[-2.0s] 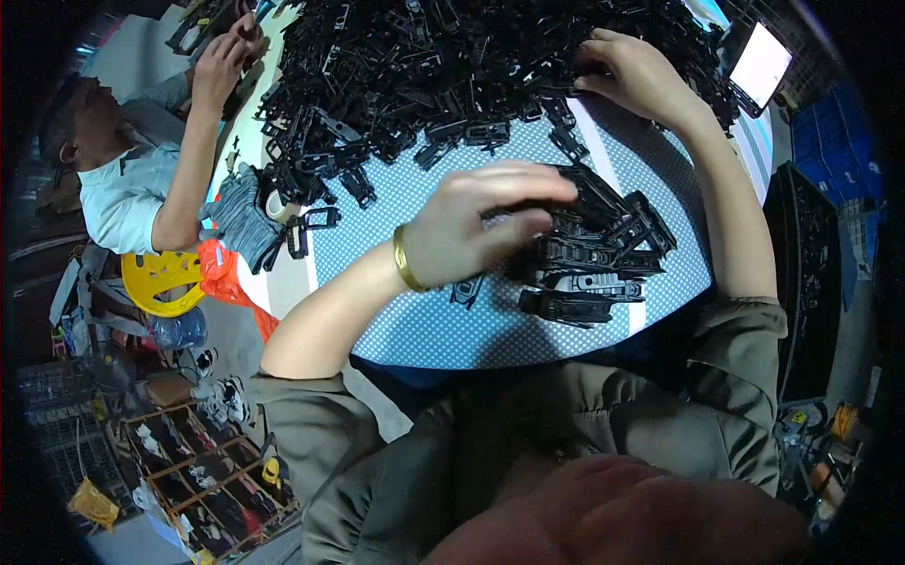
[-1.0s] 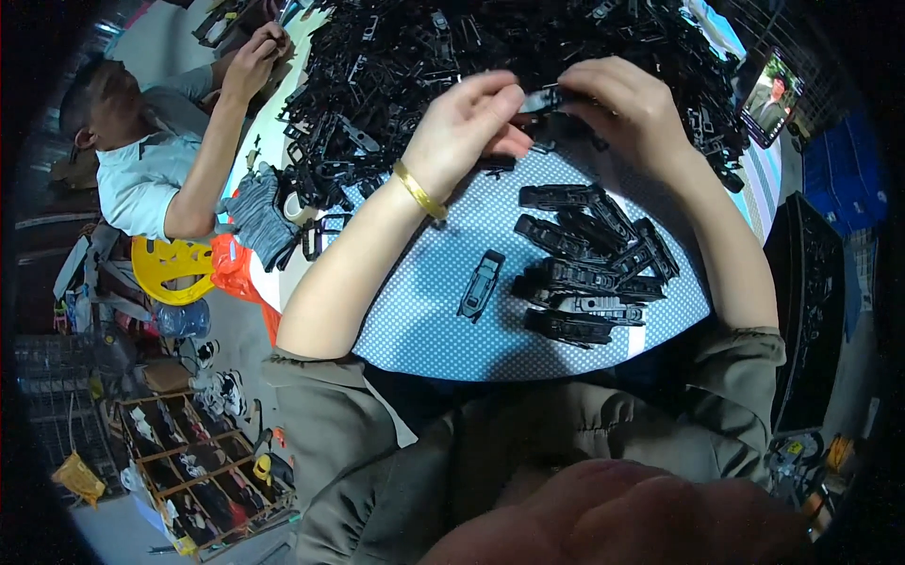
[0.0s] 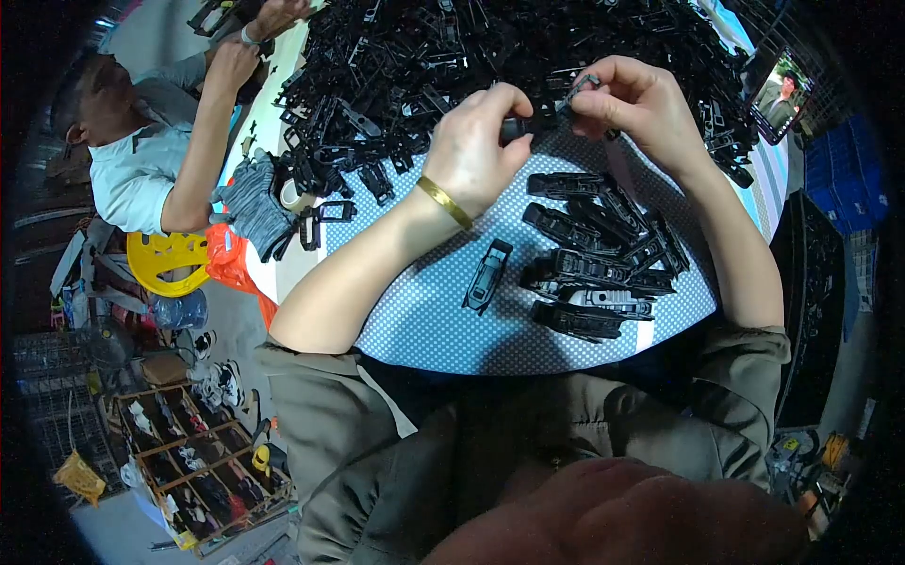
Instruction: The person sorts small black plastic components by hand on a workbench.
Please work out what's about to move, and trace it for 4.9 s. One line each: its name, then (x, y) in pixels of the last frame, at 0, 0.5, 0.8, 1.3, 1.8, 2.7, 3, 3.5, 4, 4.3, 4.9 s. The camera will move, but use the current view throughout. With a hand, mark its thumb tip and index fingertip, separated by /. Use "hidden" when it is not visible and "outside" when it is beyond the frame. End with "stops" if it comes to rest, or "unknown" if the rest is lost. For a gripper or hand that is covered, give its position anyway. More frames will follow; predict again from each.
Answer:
black plastic toy car chassis: (527, 124) (533, 101) (534, 106) (534, 115) (565, 142) (557, 118) (533, 119) (540, 108) (584, 256) hidden hidden
left hand: (520, 138)/(518, 108) (524, 116)/(522, 86) (528, 122)/(524, 88) (531, 117)/(528, 87) (565, 154)/(571, 128) (521, 114)/(533, 96) (535, 123)/(534, 90) (534, 114)/(533, 77) (602, 285)/(632, 252) (559, 142)/(579, 138) (550, 118)/(549, 85)
right hand: (578, 102)/(568, 88) (580, 85)/(580, 89) (573, 92)/(579, 101) (565, 111)/(594, 113) (586, 79)/(573, 59) (584, 130)/(566, 98) (563, 139)/(546, 106) (566, 124)/(558, 115) (658, 78)/(647, 48) (656, 75)/(644, 52) (616, 62)/(617, 49)

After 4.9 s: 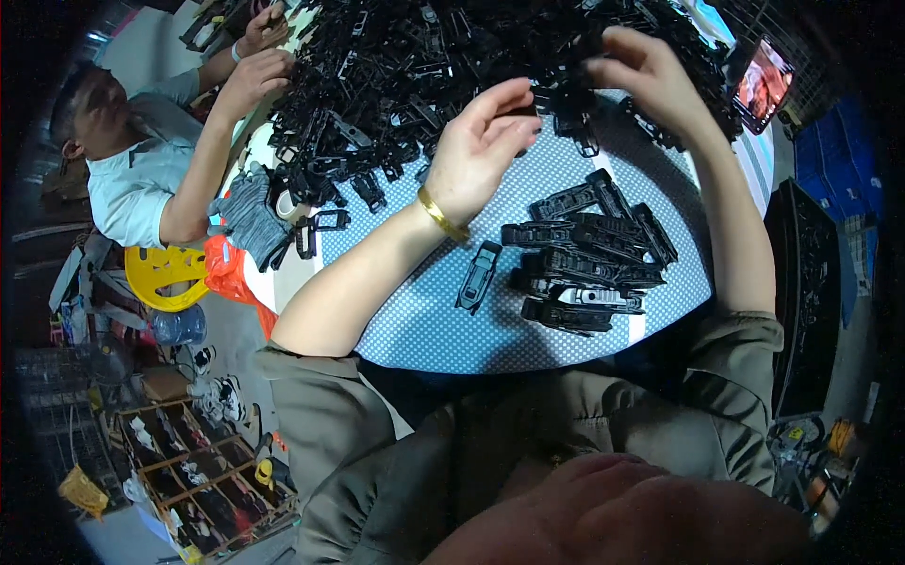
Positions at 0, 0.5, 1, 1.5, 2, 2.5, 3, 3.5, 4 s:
black plastic toy car chassis: (568, 76) (536, 109) (515, 128) (535, 154) (543, 159) (536, 133) (526, 121) (527, 129) (548, 136)
left hand: (529, 122)/(527, 90) (520, 125)/(519, 102) (505, 113)/(521, 107) (542, 171)/(549, 160) (551, 177)/(557, 167) (530, 144)/(542, 134) (496, 120)/(512, 112) (506, 120)/(522, 107) (533, 134)/(542, 108)
right hand: (592, 64)/(593, 51) (576, 65)/(574, 47) (552, 134)/(520, 116) (560, 108)/(539, 100) (558, 112)/(535, 94) (562, 120)/(537, 104) (552, 121)/(534, 97) (546, 135)/(531, 114) (597, 39)/(585, 24)

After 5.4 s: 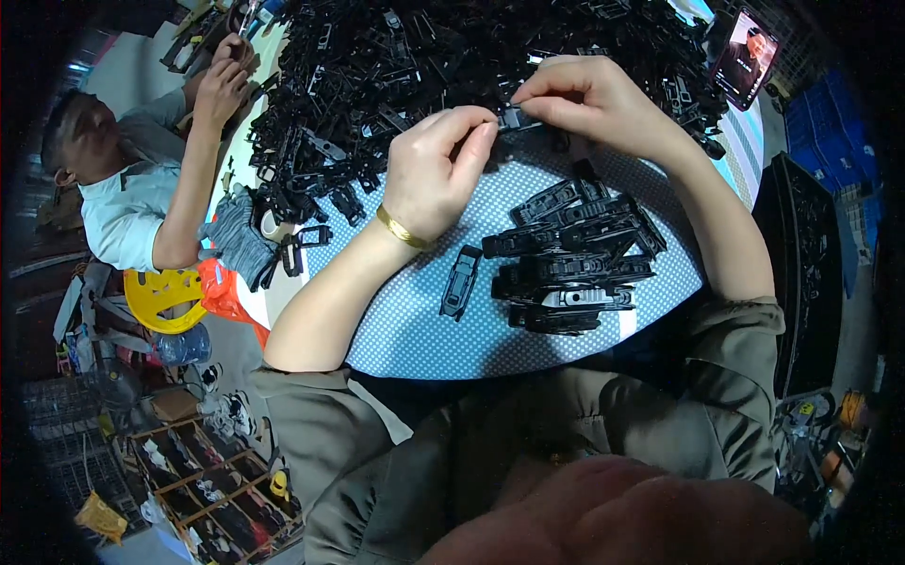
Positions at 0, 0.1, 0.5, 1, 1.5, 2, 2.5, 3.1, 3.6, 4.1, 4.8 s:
black plastic toy car chassis: (511, 120) (505, 120) (487, 104) (495, 121) (497, 123) (488, 115) (560, 250) (578, 263) stops
black plastic toy car chassis: hidden hidden hidden hidden hidden hidden hidden (546, 55) (517, 146) (519, 135) (503, 133)
left hand: (489, 126)/(492, 113) (483, 126)/(495, 130) (435, 95)/(455, 90) (471, 120)/(479, 97) (478, 127)/(484, 99) (487, 126)/(477, 81) (554, 269)/(599, 243) (501, 127)/(507, 108) (506, 149)/(513, 131) (495, 136)/(510, 125) (484, 134)/(496, 114)
right hand: (535, 108)/(524, 101) (534, 113)/(521, 93) (558, 57)/(546, 38) (518, 119)/(513, 102) (519, 123)/(516, 106) (513, 119)/(501, 102) (594, 57)/(595, 47) (573, 63)/(571, 43) (598, 118)/(605, 90) (567, 88)/(531, 71) (527, 127)/(521, 113)

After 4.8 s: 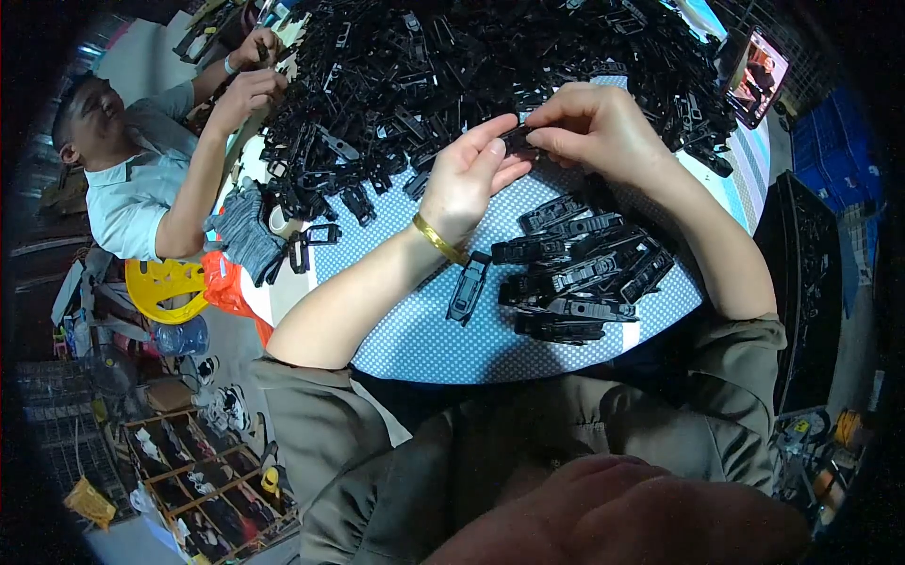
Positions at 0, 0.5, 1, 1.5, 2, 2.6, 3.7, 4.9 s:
black plastic toy car chassis: (518, 138) (520, 140) (546, 168) (544, 168) (530, 147) (518, 137) (606, 294) (606, 294)
black plastic toy car frame: hidden hidden hidden (565, 86) (543, 124) (527, 134) hidden hidden
left hand: (497, 139)/(510, 119) (505, 136)/(521, 118) (535, 159)/(544, 139) (530, 158)/(544, 144) (499, 138)/(529, 127) (505, 133)/(513, 112) (566, 228)/(587, 211) (521, 150)/(519, 130)
right hand: (540, 133)/(535, 120) (535, 141)/(534, 118) (567, 112)/(557, 69) (577, 90)/(551, 53) (544, 115)/(530, 100) (546, 123)/(519, 111) (614, 73)/(604, 53) (558, 105)/(532, 82)

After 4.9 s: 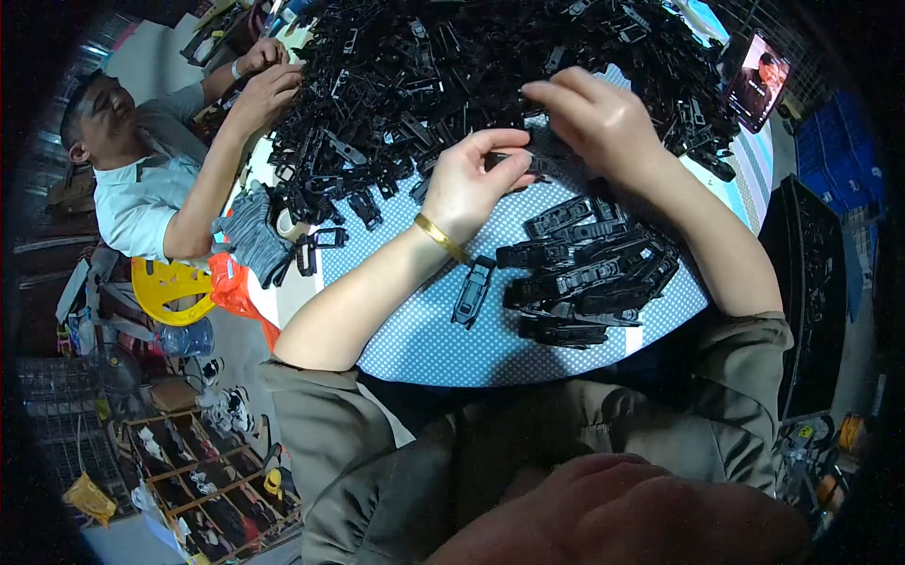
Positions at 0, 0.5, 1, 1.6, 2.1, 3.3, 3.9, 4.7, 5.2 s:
black plastic toy car chassis: (523, 162) (523, 149) (509, 147) (508, 148) (541, 168) (522, 149) (527, 144) (536, 153) (623, 265)
left hand: (525, 159)/(524, 139) (493, 130)/(510, 125) (488, 135)/(511, 126) (487, 126)/(517, 115) (538, 166)/(545, 138) (492, 141)/(511, 127) (504, 142)/(515, 122) (527, 162)/(533, 105) (560, 210)/(579, 173)
right hand: (562, 115)/(536, 92) (536, 145)/(522, 121) (537, 157)/(524, 142) (536, 158)/(523, 149) (608, 61)/(594, 44) (547, 166)/(531, 146) (545, 153)/(528, 124) (569, 93)/(549, 98) (589, 65)/(584, 49)

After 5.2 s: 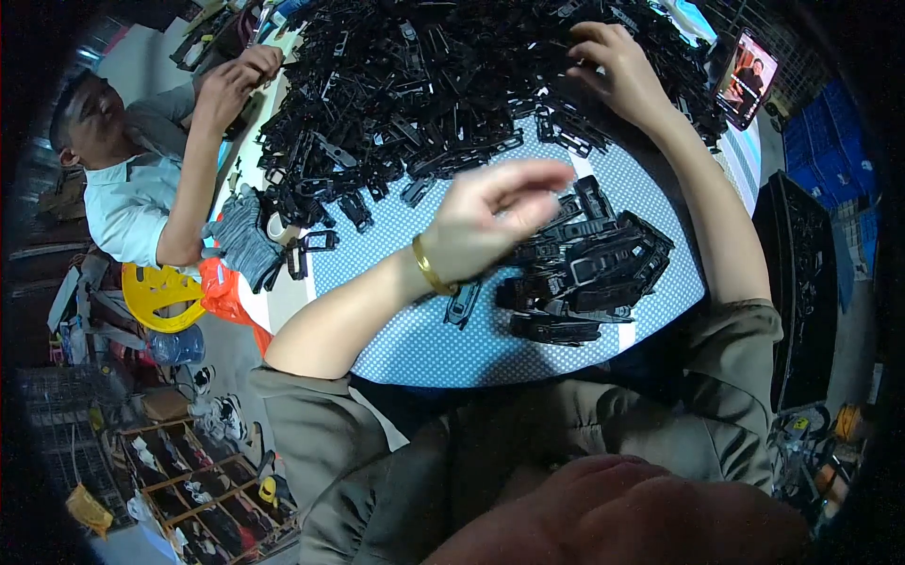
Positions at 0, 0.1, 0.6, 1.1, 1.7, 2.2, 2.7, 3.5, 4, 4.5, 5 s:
black plastic toy car chassis: hidden (556, 57) (523, 172) (532, 164) (512, 149) (511, 144) (504, 143) (554, 180) (529, 155) (523, 157) (512, 148)
left hand: (551, 208)/(569, 171) (517, 159)/(513, 109) (516, 171)/(522, 154) (504, 151)/(521, 152) (484, 137)/(504, 135) (483, 134)/(500, 130) (484, 139)/(496, 126) (537, 181)/(548, 152) (509, 157)/(520, 140) (498, 158)/(514, 140) (502, 149)/(498, 116)
right hand: (578, 65)/(572, 49) (571, 71)/(567, 46) (604, 95)/(590, 76) (571, 91)/(548, 72) (533, 155)/(510, 136) (536, 143)/(526, 128) (527, 152)/(517, 135) (625, 43)/(606, 17) (557, 88)/(545, 50) (538, 170)/(534, 142) (527, 160)/(511, 125)

